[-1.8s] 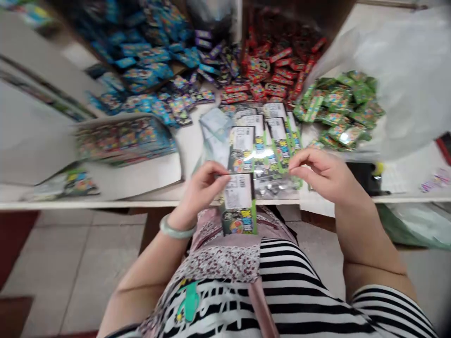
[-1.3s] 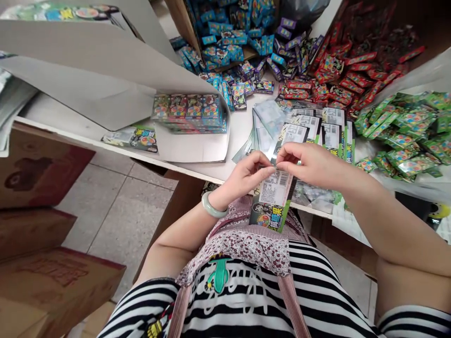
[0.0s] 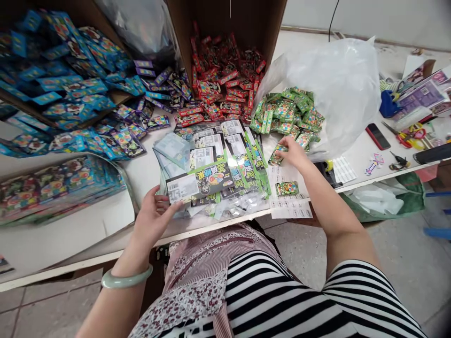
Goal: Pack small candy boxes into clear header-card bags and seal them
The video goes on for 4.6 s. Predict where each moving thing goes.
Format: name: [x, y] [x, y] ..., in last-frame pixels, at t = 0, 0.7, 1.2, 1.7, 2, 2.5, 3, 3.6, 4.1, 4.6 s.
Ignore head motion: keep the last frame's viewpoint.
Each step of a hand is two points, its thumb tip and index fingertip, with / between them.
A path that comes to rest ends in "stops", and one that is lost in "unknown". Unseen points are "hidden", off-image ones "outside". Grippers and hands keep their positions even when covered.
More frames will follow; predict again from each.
clear bag with black-green header card: [199, 184] [194, 183] [190, 190] [199, 199] [197, 196] [195, 195] [196, 198] [180, 195] [174, 193] [177, 196]
green candy box: [278, 155] [239, 160] [234, 174] [230, 189] [223, 178] [222, 187] [220, 185] hidden hidden hidden
red candy box: hidden hidden hidden hidden hidden hidden hidden [212, 114] [209, 109] [231, 164]
left hand: [181, 202]/[161, 189] [195, 203]/[180, 168] [190, 211]/[174, 176] [196, 222]/[188, 182] [196, 220]/[185, 180] [197, 219]/[181, 179] [199, 219]/[182, 182] [188, 216]/[161, 178] [182, 213]/[155, 177] [186, 218]/[160, 184]
right hand: [277, 153]/[279, 142] [240, 161]/[243, 149] [232, 187]/[218, 164] [237, 199]/[208, 186] [231, 191]/[204, 171] [232, 197]/[208, 183] [219, 203]/[208, 178] [209, 111]/[217, 108] [213, 111]/[215, 106] [239, 163]/[232, 159]

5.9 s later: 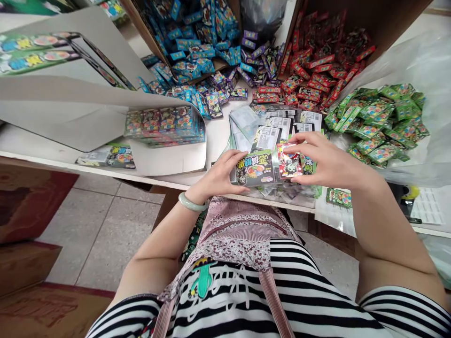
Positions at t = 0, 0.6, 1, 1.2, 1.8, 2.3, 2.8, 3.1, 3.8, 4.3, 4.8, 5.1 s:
clear bag with black-green header card: [254, 168] [259, 173] [248, 163] [241, 165] [227, 155] [239, 162] [252, 170] [258, 173] [229, 167] [217, 160] [227, 163] [241, 167]
red candy box: [289, 161] [280, 171] hidden hidden hidden hidden hidden hidden hidden hidden hidden hidden
purple candy box: hidden hidden hidden hidden [252, 102] [285, 142] [284, 169] [282, 169] hidden hidden hidden hidden
blue candy box: hidden hidden hidden hidden hidden hidden hidden hidden hidden [224, 102] [287, 151] [296, 152]
left hand: [250, 192]/[251, 153] [255, 193]/[253, 154] [251, 188]/[240, 147] [243, 194]/[230, 147] [231, 180]/[216, 141] [243, 182]/[230, 147] [250, 192]/[244, 154] [254, 196]/[250, 157] [231, 199]/[220, 152] [220, 188]/[209, 146] [230, 186]/[219, 150] [242, 188]/[232, 152]
right hand: [291, 176]/[280, 153] [278, 187]/[273, 154] [271, 134]/[267, 124] [229, 113]/[230, 102] [253, 103]/[253, 85] [286, 150]/[283, 130] [292, 181]/[277, 162] [277, 184]/[267, 156] [212, 107]/[212, 104] [225, 108]/[224, 101] [299, 146]/[288, 146] [293, 161]/[297, 141]

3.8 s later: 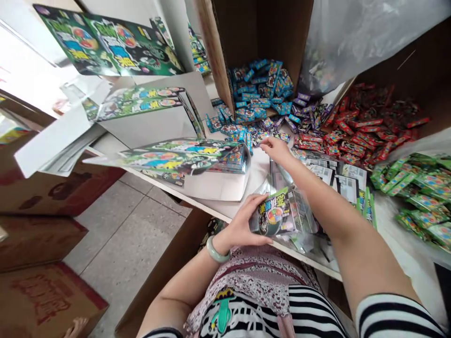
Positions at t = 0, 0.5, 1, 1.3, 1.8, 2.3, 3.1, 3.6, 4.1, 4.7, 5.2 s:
clear bag with black-green header card: [276, 212] [264, 202] [270, 205] [282, 211] [293, 225] [293, 231] [298, 248] [292, 254] [286, 258] [283, 261] [287, 248]
blue candy box: hidden [272, 144] [332, 204] [340, 206] [334, 242] [328, 239] hidden hidden hidden hidden hidden
left hand: [272, 249]/[269, 195] [263, 232]/[259, 187] [270, 230]/[265, 190] [280, 234]/[277, 195] [284, 247]/[291, 206] [284, 254]/[291, 212] [297, 236]/[292, 208] [287, 238]/[282, 211] [284, 222]/[281, 212] [282, 231]/[279, 228] [278, 218]/[280, 218]
right hand: [261, 147]/[261, 144] [272, 150]/[272, 143] [346, 202]/[334, 199] [335, 215]/[342, 195] [345, 264]/[330, 237] [333, 253]/[319, 232] [322, 237]/[335, 216] [315, 235]/[311, 224] [307, 231]/[307, 222] [301, 238]/[299, 235] [347, 240]/[343, 223]

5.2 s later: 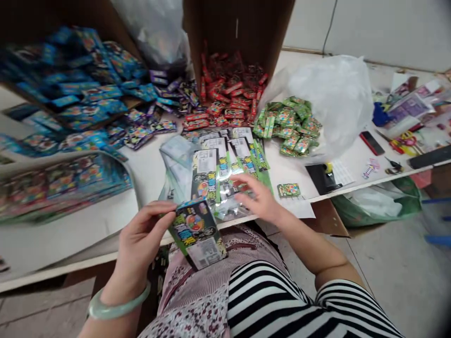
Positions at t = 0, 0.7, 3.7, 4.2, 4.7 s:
clear bag with black-green header card: [197, 233] [209, 229] hidden hidden hidden
pale instruction leaflet: [178, 152] [178, 152] hidden hidden [192, 171]
left hand: [174, 212]/[173, 211] [190, 205]/[185, 202] unknown
right hand: [240, 190]/[233, 179] [291, 174]/[290, 175] unknown

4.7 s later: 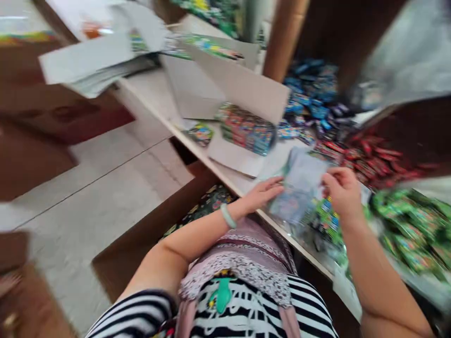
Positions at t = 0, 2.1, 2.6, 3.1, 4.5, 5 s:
clear bag with black-green header card: hidden hidden hidden [283, 209] [308, 250] [308, 252]

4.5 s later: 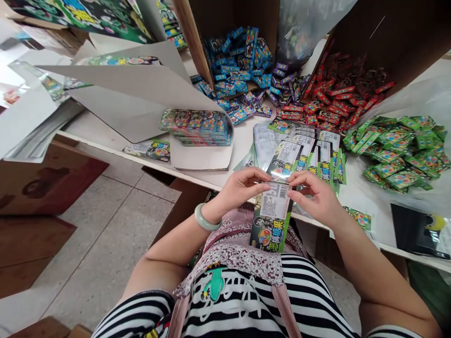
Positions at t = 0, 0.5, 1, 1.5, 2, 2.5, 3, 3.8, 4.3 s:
clear bag with black-green header card: [271, 216] [267, 217] [274, 211] [271, 206] [283, 211] [274, 210] [274, 209] [274, 161] [269, 168]
green candy box: hidden hidden hidden hidden hidden hidden hidden [408, 170] [348, 168]
left hand: [272, 185]/[268, 183] [269, 186]/[265, 188] [266, 182]/[264, 180] [267, 174]/[264, 170] [279, 180]/[275, 180] [278, 180]/[273, 183] [275, 182]/[274, 176] [263, 171]/[252, 154] [258, 168]/[251, 150]
right hand: [285, 190]/[291, 190] [282, 188]/[285, 192] [291, 192]/[287, 180] [352, 192]/[347, 190] [373, 185]/[372, 192] [279, 176]/[285, 181] [281, 177]/[279, 175] [415, 169]/[422, 159] [348, 165]/[333, 157]

